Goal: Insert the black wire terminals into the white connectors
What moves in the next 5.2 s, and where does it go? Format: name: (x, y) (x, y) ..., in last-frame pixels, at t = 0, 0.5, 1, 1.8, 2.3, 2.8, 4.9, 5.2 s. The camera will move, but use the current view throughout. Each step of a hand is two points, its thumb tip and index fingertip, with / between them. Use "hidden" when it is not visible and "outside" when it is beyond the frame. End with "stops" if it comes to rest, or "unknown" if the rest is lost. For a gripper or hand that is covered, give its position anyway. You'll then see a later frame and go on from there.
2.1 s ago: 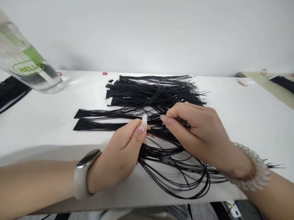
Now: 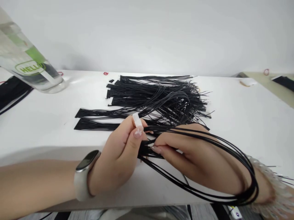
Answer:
white connector with looped black wires: (137, 120) (137, 113) (144, 118) (144, 119) (143, 120) (149, 127) (134, 112) (132, 112)
left hand: (137, 125)/(146, 127) (140, 118)/(141, 128) (144, 123)/(145, 131) (144, 122)/(146, 136) (143, 124)/(145, 135) (150, 130)/(148, 148) (136, 116)/(141, 127) (135, 116)/(138, 125)

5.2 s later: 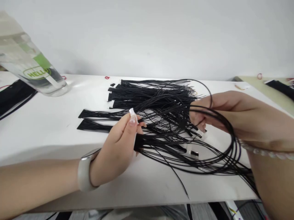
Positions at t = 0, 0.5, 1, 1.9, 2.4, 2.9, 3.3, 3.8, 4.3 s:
white connector with looped black wires: (132, 114) (130, 111) (131, 111) (138, 116) (141, 119) (146, 122) (147, 126) (142, 121) (130, 112)
left hand: (136, 117)/(138, 126) (133, 113)/(137, 127) (135, 114)/(138, 128) (142, 119)/(144, 130) (143, 121)/(147, 132) (147, 125)/(148, 137) (148, 129)/(144, 145) (145, 124)/(144, 138) (133, 114)/(133, 130)
right hand: (200, 116)/(198, 126) (178, 115)/(189, 110) (167, 137)/(173, 147) (203, 99)/(202, 101) (206, 89)/(205, 82) (169, 126)/(169, 131) (167, 128)/(170, 135) (169, 129)/(176, 120) (184, 129)/(210, 133)

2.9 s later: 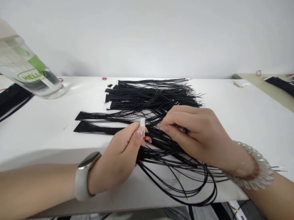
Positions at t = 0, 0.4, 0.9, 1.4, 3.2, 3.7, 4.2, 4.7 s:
white connector with looped black wires: (142, 123) (144, 127) (139, 122) (126, 113) (136, 118) (139, 121) (141, 123) (146, 135)
left hand: (143, 126)/(145, 138) (145, 130)/(141, 146) (141, 125)/(141, 139) (129, 116)/(130, 132) (139, 120)/(142, 132) (140, 125)/(142, 135) (141, 125)/(143, 139) (148, 136)/(149, 154)
right hand: (166, 126)/(166, 132) (164, 129)/(167, 136) (166, 129)/(173, 120) (182, 129)/(208, 132) unknown

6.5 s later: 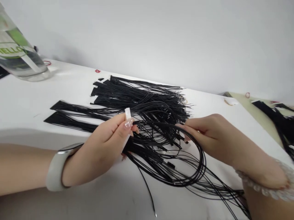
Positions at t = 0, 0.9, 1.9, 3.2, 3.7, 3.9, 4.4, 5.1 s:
white connector with looped black wires: (128, 114) (127, 113) (134, 119) (139, 124) (142, 130) (142, 132) (143, 133) (128, 112)
left hand: (131, 119)/(131, 133) (131, 117)/(131, 130) (136, 126)/(139, 136) (138, 131)/(140, 141) (143, 137)/(148, 147) (145, 139)/(151, 148) (145, 142)/(148, 151) (135, 117)/(134, 128)
right hand: (179, 132)/(200, 141) (178, 121)/(193, 128) (155, 151)/(152, 154) unknown

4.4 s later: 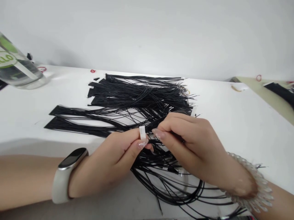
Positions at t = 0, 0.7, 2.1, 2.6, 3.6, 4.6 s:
white connector with looped black wires: (142, 132) (124, 111) (134, 130) (135, 131) (135, 122) (86, 72)
left hand: (144, 141)/(150, 150) (131, 116)/(133, 127) (134, 140)/(146, 145) (135, 140)/(148, 143) (137, 129)/(139, 140) (101, 87)/(117, 105)
right hand: (161, 133)/(161, 142) (186, 133)/(218, 128) (154, 162)/(155, 167) (153, 161)/(157, 166) (176, 140)/(190, 145) unknown

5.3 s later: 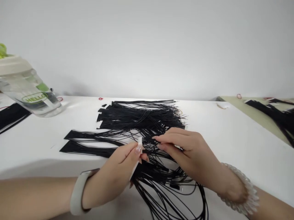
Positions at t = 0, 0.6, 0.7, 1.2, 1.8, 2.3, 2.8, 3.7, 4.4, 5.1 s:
white connector with looped black wires: (140, 143) (142, 146) (142, 147) (143, 148) (144, 151) (137, 141) (130, 141) (135, 141) (135, 141) (139, 145)
left hand: (143, 144)/(144, 161) (145, 150)/(147, 166) (145, 150)/(147, 166) (144, 151)/(147, 167) (146, 153)/(145, 172) (140, 146)/(142, 160) (134, 144)/(140, 152) (138, 146)/(144, 152) (137, 145)/(142, 154) (139, 150)/(143, 161)
right hand: (164, 145)/(155, 144) (161, 149)/(160, 154) (161, 150)/(160, 154) (163, 152)/(161, 155) (164, 151)/(160, 157) (167, 148)/(184, 144) unknown

